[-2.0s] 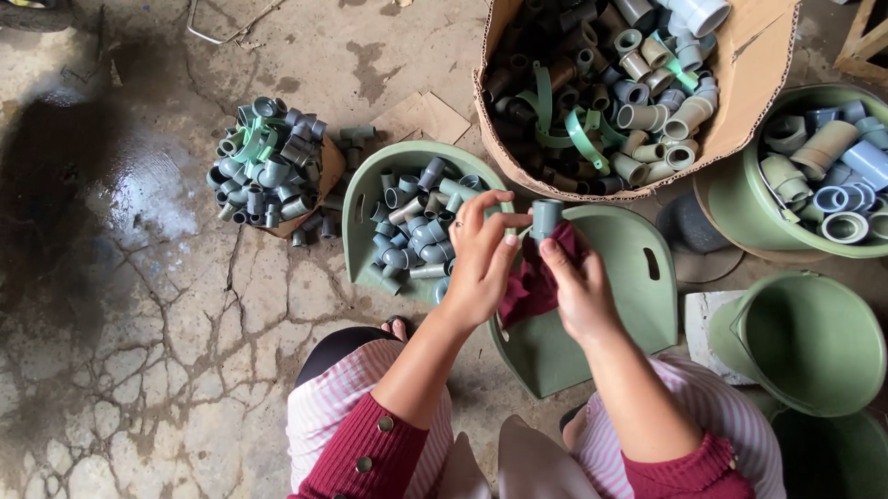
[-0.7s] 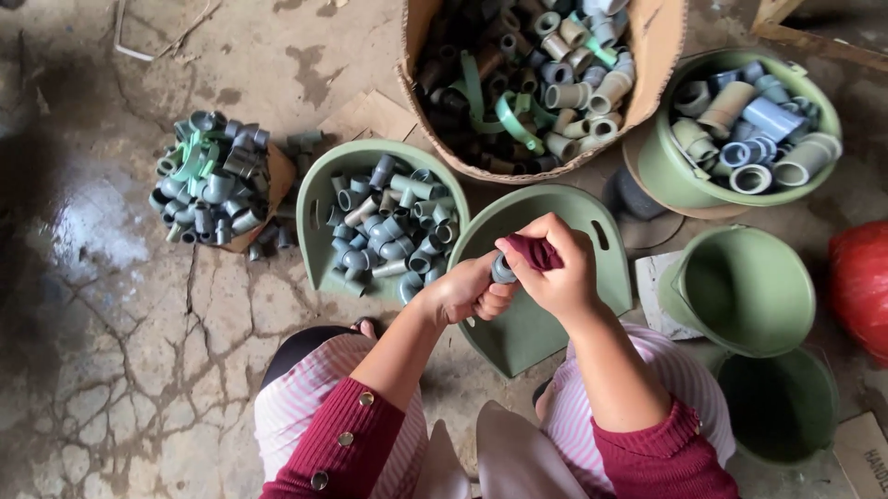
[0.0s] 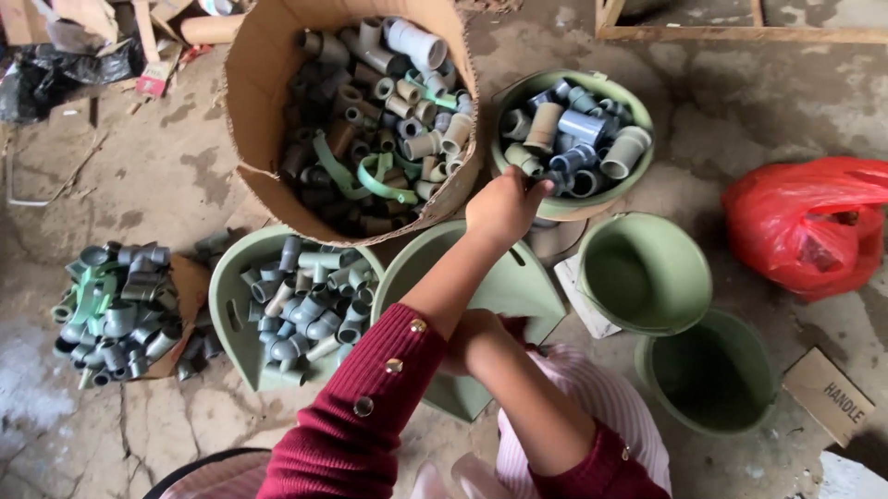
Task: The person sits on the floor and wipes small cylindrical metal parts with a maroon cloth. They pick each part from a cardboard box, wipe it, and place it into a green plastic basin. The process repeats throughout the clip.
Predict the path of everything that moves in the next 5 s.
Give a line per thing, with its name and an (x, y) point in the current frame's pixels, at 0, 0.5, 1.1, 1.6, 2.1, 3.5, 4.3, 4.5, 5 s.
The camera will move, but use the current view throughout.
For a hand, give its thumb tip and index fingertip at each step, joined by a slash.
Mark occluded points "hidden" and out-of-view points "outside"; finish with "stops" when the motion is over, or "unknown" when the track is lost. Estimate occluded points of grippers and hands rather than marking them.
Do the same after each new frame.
maroon cloth: (513, 328) (510, 311) (381, 260) (381, 251) (390, 257) (342, 381) (361, 403) (344, 435) (295, 311)
short gray-green pipe fitting: (551, 182) (599, 152) (599, 152) (599, 152) (599, 152) hidden hidden hidden hidden
long blue-gray pipe adapter: hidden hidden hidden hidden hidden (284, 375) (300, 361) (285, 376) (271, 331)
left hand: (549, 181)/(521, 190) (564, 171)/(558, 167) (318, 206)/(314, 209) (321, 207)/(309, 185) (327, 199)/(312, 184) (222, 401)/(261, 350) (250, 378)/(268, 342) (237, 410)/(260, 357) (258, 330)/(270, 326)
right hand: (437, 351)/(447, 347) (438, 330)/(449, 335) (398, 284)/(390, 254) (395, 271)/(389, 246) (398, 274)/(398, 247) (318, 338)/(308, 349) (332, 360)/(340, 377) (316, 370)/(330, 394) (302, 350)/(253, 321)

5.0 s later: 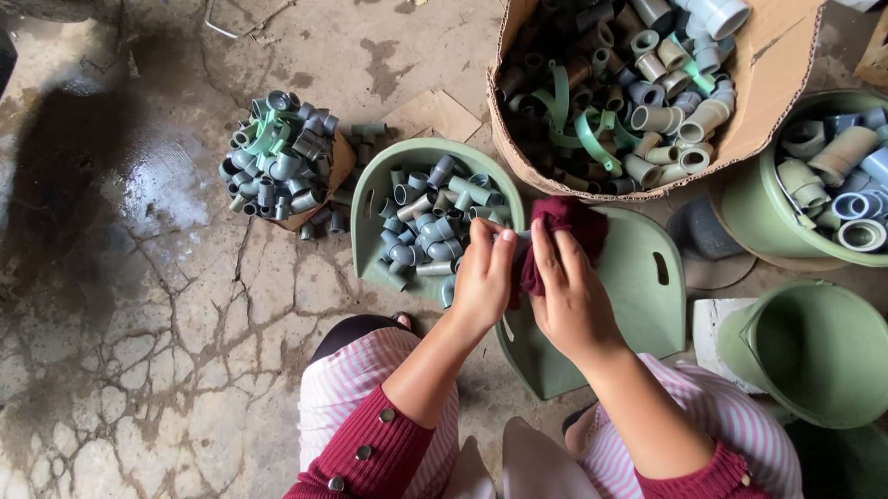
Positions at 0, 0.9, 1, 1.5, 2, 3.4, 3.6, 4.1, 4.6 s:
maroon cloth: (566, 233) (638, 213) (630, 212) (550, 237) (568, 252) (558, 283) stops
long blue-gray pipe adapter: (519, 240) (541, 254) (532, 249) (540, 251) (550, 254) (563, 237) (558, 231) (545, 235) (557, 238)
left hand: (503, 234)/(503, 235) (538, 257)/(534, 250) (540, 253)/(532, 245) (541, 276)/(535, 268) (534, 260)/(546, 217) (537, 246)/(567, 212) (525, 241)/(552, 206) (516, 238)/(533, 208) (528, 259)/(548, 210)
right hand: (541, 271)/(532, 224) (696, 194)/(679, 161) (704, 195)/(709, 154) (556, 221)/(553, 213) (597, 229)/(565, 229) (542, 275)/(538, 280) (548, 270)/(541, 273) (551, 263)/(544, 260) (545, 270)/(545, 262)

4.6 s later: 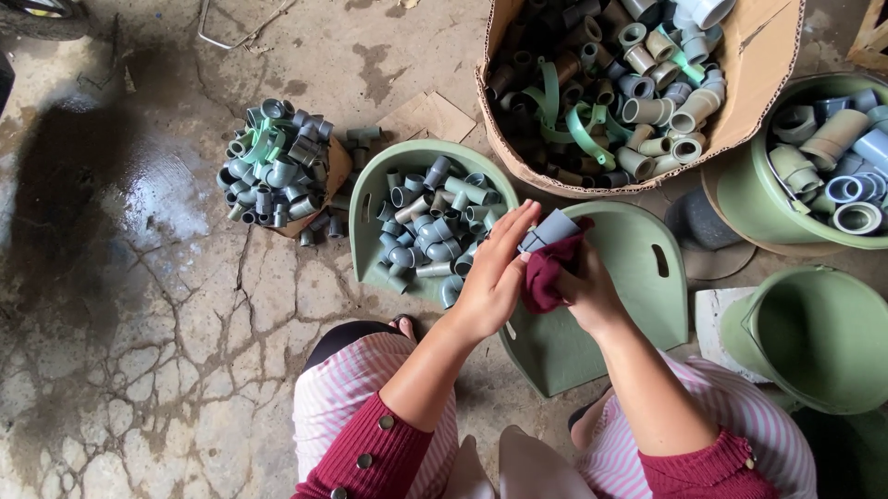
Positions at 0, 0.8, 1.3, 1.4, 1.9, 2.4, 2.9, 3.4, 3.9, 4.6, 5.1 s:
maroon cloth: (549, 272) (559, 257) (561, 261) (573, 259) (584, 287) (598, 254) (578, 263) (565, 324) (588, 290) outside (863, 178)
long blue-gray pipe adapter: (549, 231) (526, 226) (519, 239) (531, 244) (558, 243) (538, 245) (539, 256) (525, 286) (534, 265) (887, 157) outside
left hand: (521, 253)/(538, 203) (529, 245)/(540, 232) (523, 238)/(537, 242) (545, 250)/(545, 249) (545, 252)/(542, 248) (567, 272)/(566, 233) (566, 299)/(561, 241) (554, 330)/(566, 275) (580, 299)/(575, 212) (620, 298)/(625, 253) (629, 297)/(635, 263)
right hand: (539, 264)/(539, 256) (563, 253)/(565, 270) (566, 263)/(574, 275) (568, 265)/(571, 266) (578, 236)/(557, 259) (549, 246)/(564, 239) (529, 267)/(549, 250) (543, 284)/(536, 271) (567, 262)/(562, 271) outside (853, 170)/(877, 154)

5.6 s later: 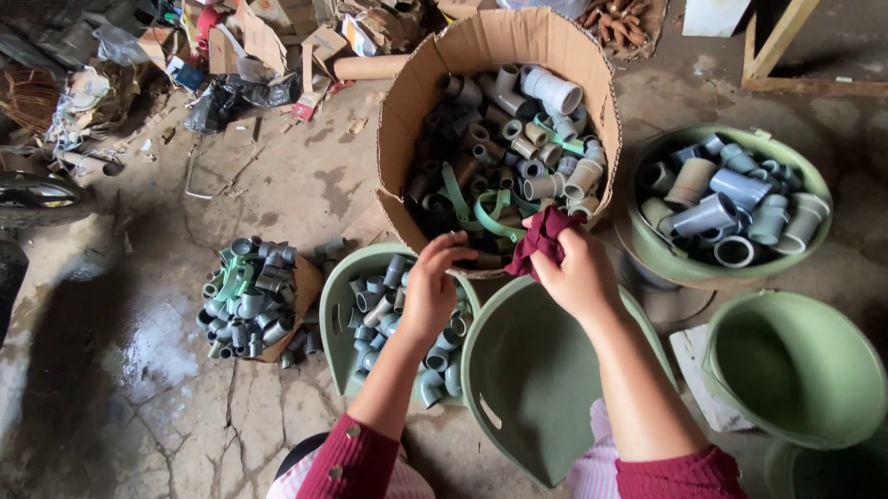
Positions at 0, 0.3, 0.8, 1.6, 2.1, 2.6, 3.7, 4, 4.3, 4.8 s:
maroon cloth: (542, 238) (537, 215) (530, 209) (534, 213) (470, 417) (456, 498) (429, 352) (464, 349) (460, 346) (413, 360)
small dark green-gray pipe fitting: hidden hidden hidden (466, 201) (441, 388) (432, 449) (446, 362) (450, 336) (435, 349) (421, 348)
left hand: (443, 273)/(477, 252) (438, 217)/(461, 203) (436, 193)/(432, 187) (469, 196)/(457, 176) (403, 366)/(428, 341) (433, 433)/(448, 413) (387, 354)/(403, 315) (446, 380)/(434, 335) (441, 374)/(433, 332) (410, 355)/(403, 347)
right hand: (527, 246)/(530, 232) (521, 222)/(530, 210) (522, 224)/(532, 221) (526, 209)/(523, 197) (464, 366)/(469, 350) outside/(441, 447) (405, 327)/(412, 336) (477, 303)/(449, 327) (467, 297)/(464, 329) (401, 373)/(420, 346)

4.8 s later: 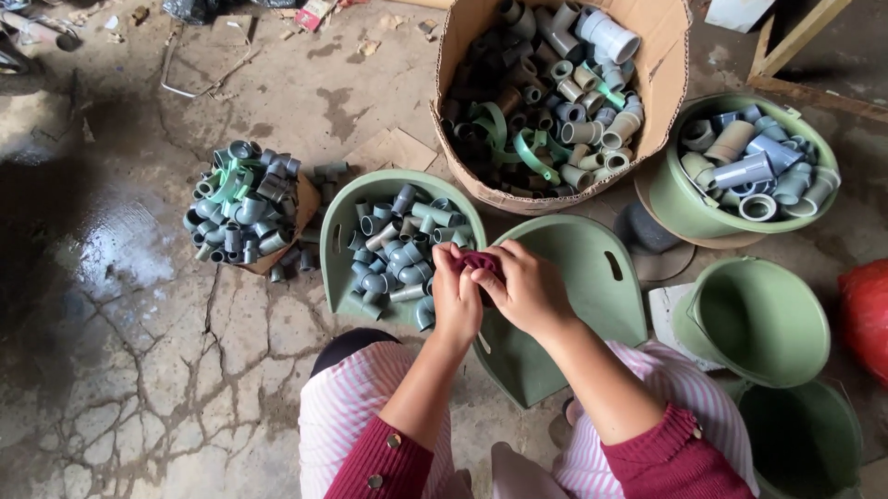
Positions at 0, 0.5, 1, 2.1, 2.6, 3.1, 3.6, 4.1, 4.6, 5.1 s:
maroon cloth: (480, 265) (496, 308) (488, 281) (529, 270) (535, 248) (658, 221) (668, 234) (677, 200) (625, 188) (625, 195)
small dark green-gray pipe fitting: (492, 253) (473, 255) hidden (478, 249) (579, 195) (673, 145) (764, 96) hidden hidden hidden
large light gray pipe tee: (608, 36) (608, 36) (608, 36) (608, 36) (608, 36) (608, 36) (608, 36) (608, 36) (608, 36) (578, 39)
left hand: (467, 265)/(460, 256) (467, 262)/(471, 273) (462, 241)/(482, 252) (450, 246)/(459, 237) (501, 267)/(489, 232) (629, 214)/(606, 171) (770, 110)/(784, 79) (738, 32)/(739, 32) (645, 64)/(624, 53) (578, 40)/(560, 36)
right hand: (473, 273)/(482, 255) (478, 245)/(477, 278) (477, 261)/(485, 272) (517, 280)/(506, 283) (518, 262)/(532, 280) (664, 189)/(652, 237) (699, 220)/(683, 212) (708, 189)/(683, 186) (650, 170)/(625, 165) (654, 174)/(627, 165)

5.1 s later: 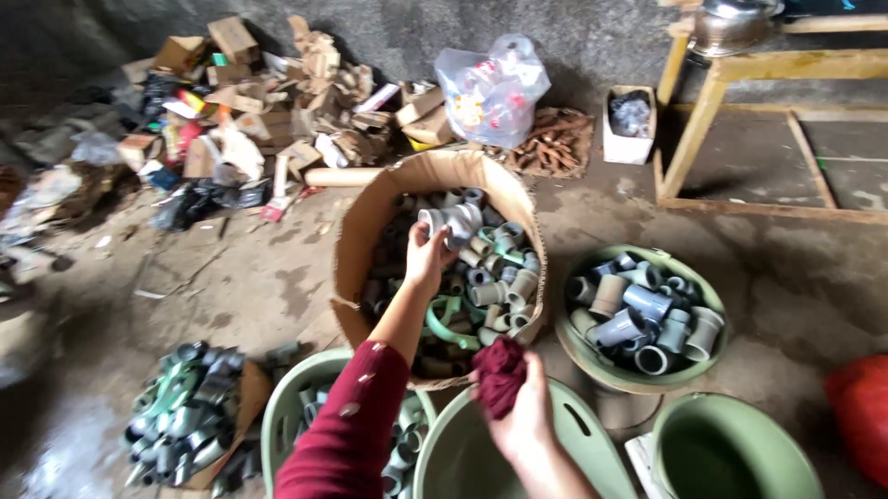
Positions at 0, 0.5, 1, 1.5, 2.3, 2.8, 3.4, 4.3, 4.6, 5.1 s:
maroon cloth: (499, 374) (495, 422) outside (402, 424) (346, 490) (390, 457) (402, 451) (372, 471) (407, 451) (377, 482)
large light gray pipe tee: (450, 223) (403, 449) (315, 471) outside (332, 490) (350, 491) (372, 497) outside (372, 493) (346, 464)
left hand: (445, 227)/(432, 224) (358, 451)/(395, 438) (329, 475)/(323, 436) (334, 471)/(358, 437) (328, 478)/(349, 448) (322, 468)/(349, 448) (352, 447)/(366, 431) (330, 497)/(354, 426) (367, 471)/(370, 444) (341, 472)/(341, 444)
right hand: (522, 349)/(495, 343) (482, 409)/(498, 394) outside (417, 433)/(404, 435) outside/(328, 457) (381, 474)/(401, 453) (396, 439)/(403, 459) (354, 466)/(360, 473) (407, 439)/(414, 465) (369, 478)/(392, 439)

